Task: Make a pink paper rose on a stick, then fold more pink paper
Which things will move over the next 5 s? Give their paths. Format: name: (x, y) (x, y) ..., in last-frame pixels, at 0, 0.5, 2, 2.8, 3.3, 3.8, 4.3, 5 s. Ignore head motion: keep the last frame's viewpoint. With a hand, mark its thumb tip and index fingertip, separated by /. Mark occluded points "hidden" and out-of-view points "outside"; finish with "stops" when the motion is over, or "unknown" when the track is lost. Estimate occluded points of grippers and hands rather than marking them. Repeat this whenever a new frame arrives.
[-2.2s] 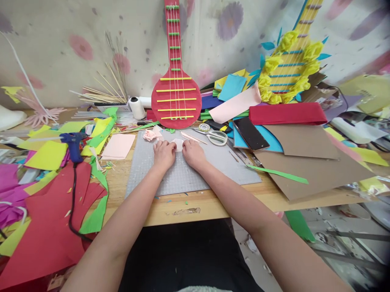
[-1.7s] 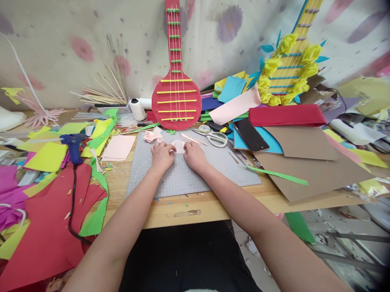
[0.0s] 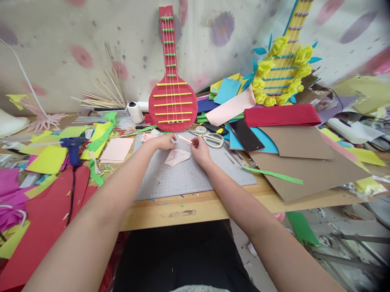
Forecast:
folded pink paper piece: (178, 157) (180, 159) (176, 151) stops
left hand: (175, 149)/(176, 142) (181, 156)/(182, 147) (169, 157)/(171, 152) (170, 152)/(170, 147) (170, 152)/(169, 145) (171, 152)/(173, 151) (174, 152)/(174, 152) (168, 154)/(172, 150)
right hand: (193, 145)/(191, 142) (194, 144)/(192, 141) (184, 152)/(181, 151) (182, 150)/(182, 145) (182, 150)/(182, 147) (182, 150)/(181, 149) (178, 151)/(179, 150) (187, 150)/(182, 146)

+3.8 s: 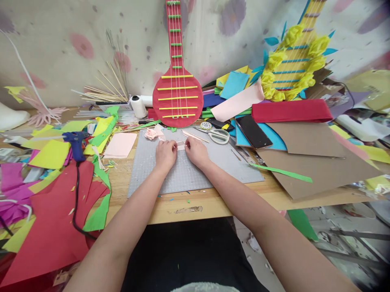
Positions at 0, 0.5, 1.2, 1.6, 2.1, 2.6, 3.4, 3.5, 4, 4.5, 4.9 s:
folded pink paper piece: (181, 146) (181, 144) (181, 147) (180, 146) (181, 147) (182, 148) (182, 148) (181, 147) (181, 137) (179, 140) (177, 140)
left hand: (175, 148)/(178, 147) (179, 148)/(178, 148) (173, 150)/(176, 146) (170, 141)/(173, 138) (178, 146)/(178, 141) (177, 146)/(180, 145) (178, 150)/(181, 149) (177, 149)/(181, 146) (175, 138)/(171, 131) (180, 140)/(179, 141) (178, 138)/(177, 139)

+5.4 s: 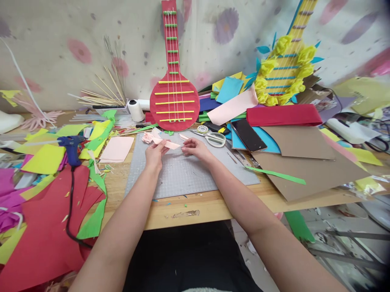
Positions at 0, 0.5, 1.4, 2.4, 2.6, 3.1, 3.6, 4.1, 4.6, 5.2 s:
folded pink paper piece: (169, 144) (171, 146) (172, 146) (173, 148) (174, 149) (172, 150) (174, 149) (177, 145) (190, 137) (188, 139)
left hand: (168, 140)/(167, 140) (172, 142)/(172, 142) (169, 142)/(169, 142) (170, 142)/(171, 142) (168, 141)/(169, 142) (164, 140)/(164, 141) (167, 142)/(164, 141) (169, 144)/(165, 140) (164, 140)/(160, 135) (160, 141)/(159, 136)
right hand: (179, 149)/(183, 145) (177, 147)/(178, 149) (179, 149)/(179, 151) (175, 150)/(178, 152) (175, 150)/(179, 152) (175, 152)/(179, 153) (179, 150)/(182, 151) (187, 147)/(187, 147) (198, 138)/(197, 137) (198, 140)/(196, 138)

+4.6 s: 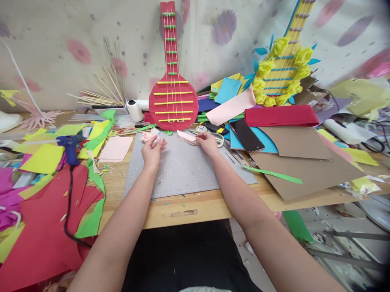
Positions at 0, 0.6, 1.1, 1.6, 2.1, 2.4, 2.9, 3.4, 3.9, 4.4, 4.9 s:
pink paper square: (116, 148) (116, 148) (116, 148) (115, 147) (115, 147) (115, 148) (118, 147) (108, 126) (176, 149) (171, 152) (170, 151)
left hand: (163, 140)/(159, 135) (159, 140)/(158, 136) (132, 141)/(127, 140) (124, 149)/(121, 152) (124, 150)/(121, 151) (122, 149)/(121, 152) (123, 149)/(120, 152) (110, 132)/(110, 134) (172, 154)/(171, 155) (165, 155)/(164, 156) (163, 152)/(158, 146)
right hand: (197, 138)/(196, 137) (197, 140)/(194, 138) (193, 142)/(192, 142) (193, 143)/(191, 143) (193, 143)/(191, 143) (193, 143)/(191, 143) (193, 143)/(191, 143) (193, 142)/(192, 142) (185, 153)/(179, 138) (180, 154)/(184, 154) (181, 147)/(184, 141)

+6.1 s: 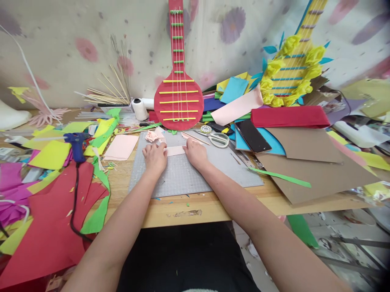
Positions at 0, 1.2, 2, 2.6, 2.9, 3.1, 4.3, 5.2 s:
left hand: (166, 152)/(167, 148) (174, 154)/(171, 150) (176, 159)/(182, 151) (180, 159)/(182, 150) (163, 150)/(161, 143) (165, 150)/(162, 143) (185, 164)/(185, 153) (185, 165)/(186, 154)

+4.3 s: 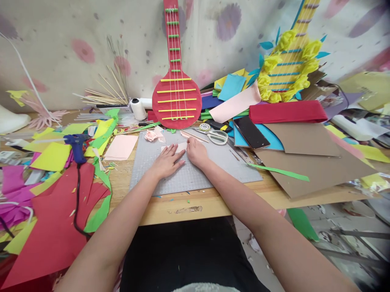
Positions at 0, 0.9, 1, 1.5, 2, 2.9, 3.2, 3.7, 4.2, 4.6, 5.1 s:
right hand: (188, 145)/(187, 143) (190, 147)/(189, 139) (189, 148)/(188, 140) (190, 148)/(187, 141) (190, 148)/(187, 142) (190, 146)/(185, 137) (185, 148)/(178, 137) (185, 147)/(182, 149) (182, 153)/(179, 155) (180, 151)/(177, 146) (182, 151)/(179, 146)

